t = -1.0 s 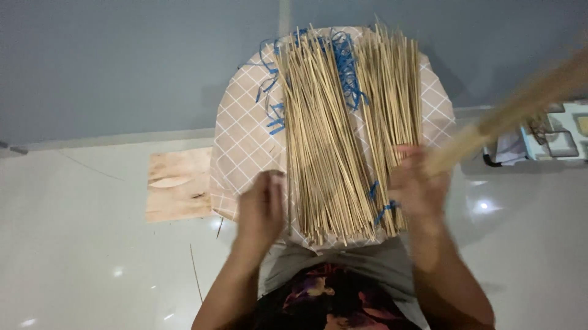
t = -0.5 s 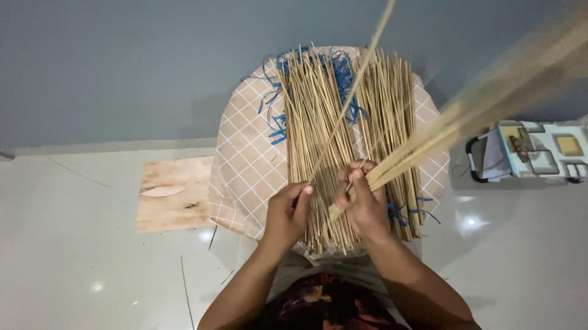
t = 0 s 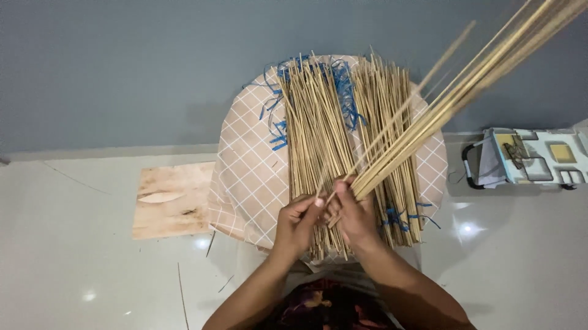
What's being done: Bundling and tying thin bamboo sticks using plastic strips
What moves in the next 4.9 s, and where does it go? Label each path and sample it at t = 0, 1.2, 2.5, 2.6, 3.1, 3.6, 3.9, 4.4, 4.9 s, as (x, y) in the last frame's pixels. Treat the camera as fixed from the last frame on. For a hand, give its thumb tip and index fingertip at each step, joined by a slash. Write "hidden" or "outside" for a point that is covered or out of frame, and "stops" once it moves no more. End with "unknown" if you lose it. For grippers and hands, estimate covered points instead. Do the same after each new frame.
bundle of thin bamboo sticks: (455, 101) (504, 137) (170, 147) (176, 150) (164, 196) (169, 171) (163, 190) (154, 200) (147, 188)
left hand: (325, 201)/(331, 194) (295, 200)/(291, 191) (242, 176)/(270, 189) (252, 172)/(275, 191) (224, 186)/(248, 209) (253, 190)/(262, 209) (258, 199)/(261, 227) (251, 202)/(254, 233) (253, 214)/(258, 242)
right hand: (340, 183)/(344, 182) (451, 161)/(447, 172) (307, 219)/(309, 207) (309, 217)/(311, 207) (340, 193)/(335, 167) (292, 227)/(306, 237) (301, 243)/(303, 248) (297, 244)/(294, 245) (298, 247)/(307, 263)

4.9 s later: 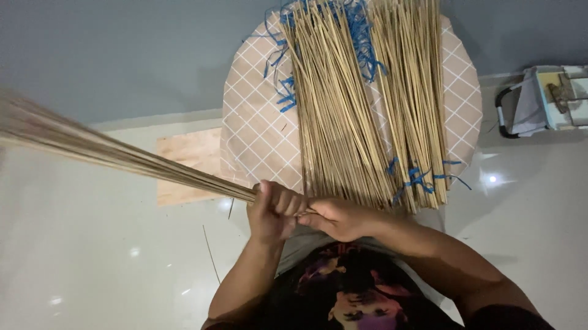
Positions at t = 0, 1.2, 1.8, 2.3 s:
bundle of thin bamboo sticks: (142, 162) (151, 185) (179, 118) (214, 184)
left hand: (256, 182)/(265, 210) (245, 172)/(264, 203) (258, 210)/(212, 198) (296, 158)/(292, 164)
right hand: (305, 213)/(316, 228) (304, 199)/(313, 195) (331, 180)/(337, 180) (301, 145)/(309, 144)

